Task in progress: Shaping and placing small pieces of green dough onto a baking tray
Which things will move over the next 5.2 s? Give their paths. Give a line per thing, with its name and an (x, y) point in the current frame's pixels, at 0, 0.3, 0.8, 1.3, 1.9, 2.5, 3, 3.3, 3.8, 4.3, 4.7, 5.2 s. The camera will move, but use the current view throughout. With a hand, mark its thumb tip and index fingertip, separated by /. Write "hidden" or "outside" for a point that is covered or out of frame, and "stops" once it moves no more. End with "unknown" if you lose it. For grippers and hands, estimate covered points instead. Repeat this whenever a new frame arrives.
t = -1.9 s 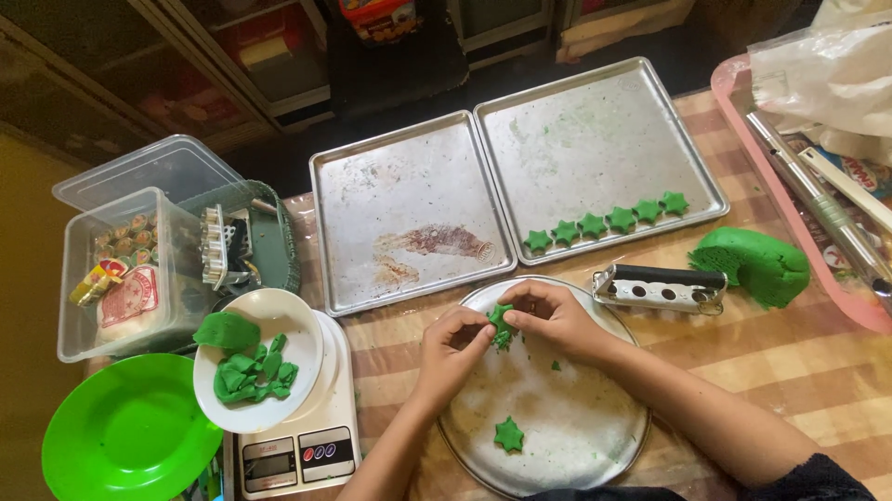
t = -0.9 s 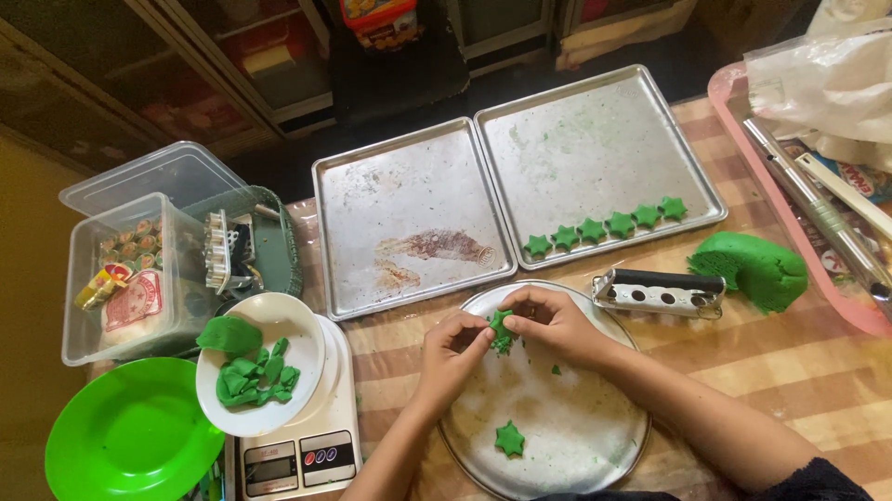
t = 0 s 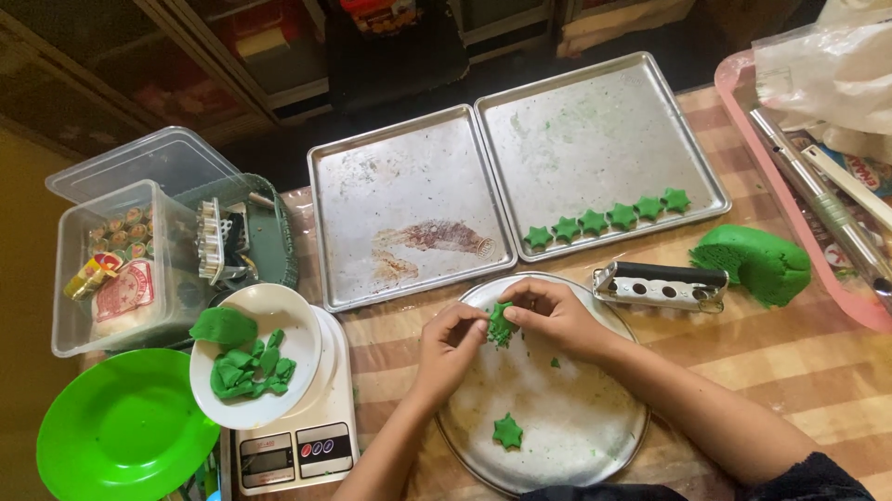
left hand: (485, 320)/(488, 320) (493, 326)/(489, 322) (489, 327)/(487, 325) (491, 328)/(486, 325) (488, 327)/(478, 317) (489, 326)/(486, 322) (491, 325)/(486, 321) (488, 327)/(485, 324) (492, 327)/(484, 322) (491, 324)/(486, 321) (492, 322)/(488, 318) (467, 309)/(481, 327)

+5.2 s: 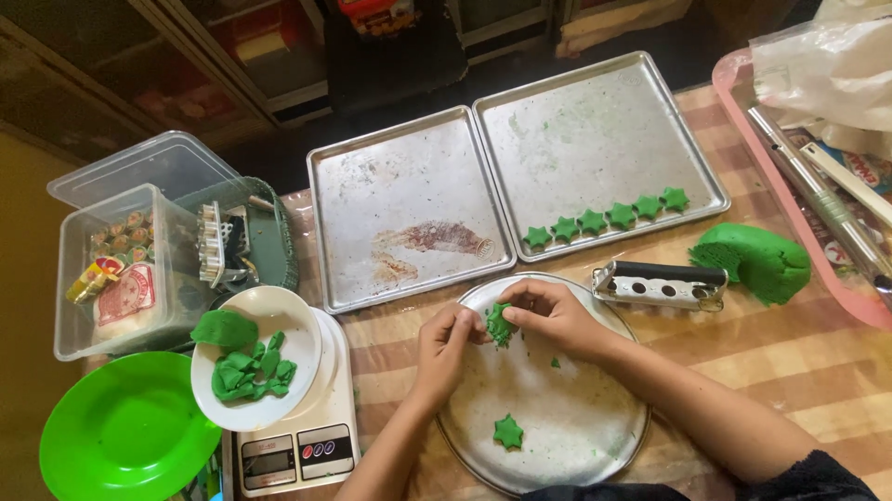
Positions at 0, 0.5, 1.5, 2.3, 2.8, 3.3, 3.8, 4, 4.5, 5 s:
left hand: (466, 310)/(480, 327) (494, 324)/(492, 318) stops

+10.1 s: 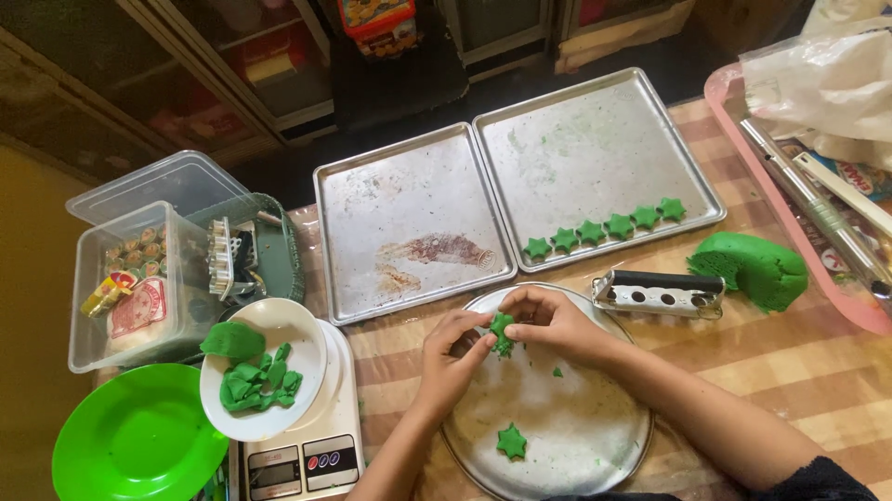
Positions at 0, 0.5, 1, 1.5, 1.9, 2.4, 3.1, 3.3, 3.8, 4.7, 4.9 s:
left hand: (493, 335)/(493, 320) (490, 332)/(490, 333) (474, 324)/(481, 342) (489, 337)/(490, 328) (492, 337)/(486, 332) (495, 339)/(489, 333) (492, 337)/(489, 327) (492, 337)/(491, 330) (494, 339)/(491, 332) (485, 328)/(490, 315) (494, 335)/(491, 324)

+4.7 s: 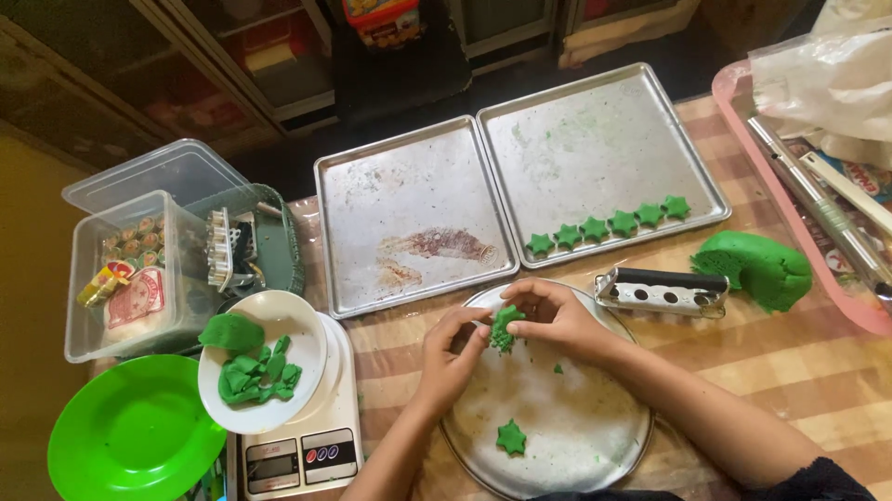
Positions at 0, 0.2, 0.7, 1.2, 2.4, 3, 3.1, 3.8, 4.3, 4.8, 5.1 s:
left hand: (486, 324)/(491, 310) (495, 330)/(492, 320) (493, 330)/(493, 332) (472, 316)/(481, 327) (476, 322)/(483, 329) (483, 327)/(478, 330) (476, 323)/(476, 334) (492, 332)/(491, 314) (492, 332)/(491, 320) (487, 327)/(485, 332) (494, 329)/(491, 325)

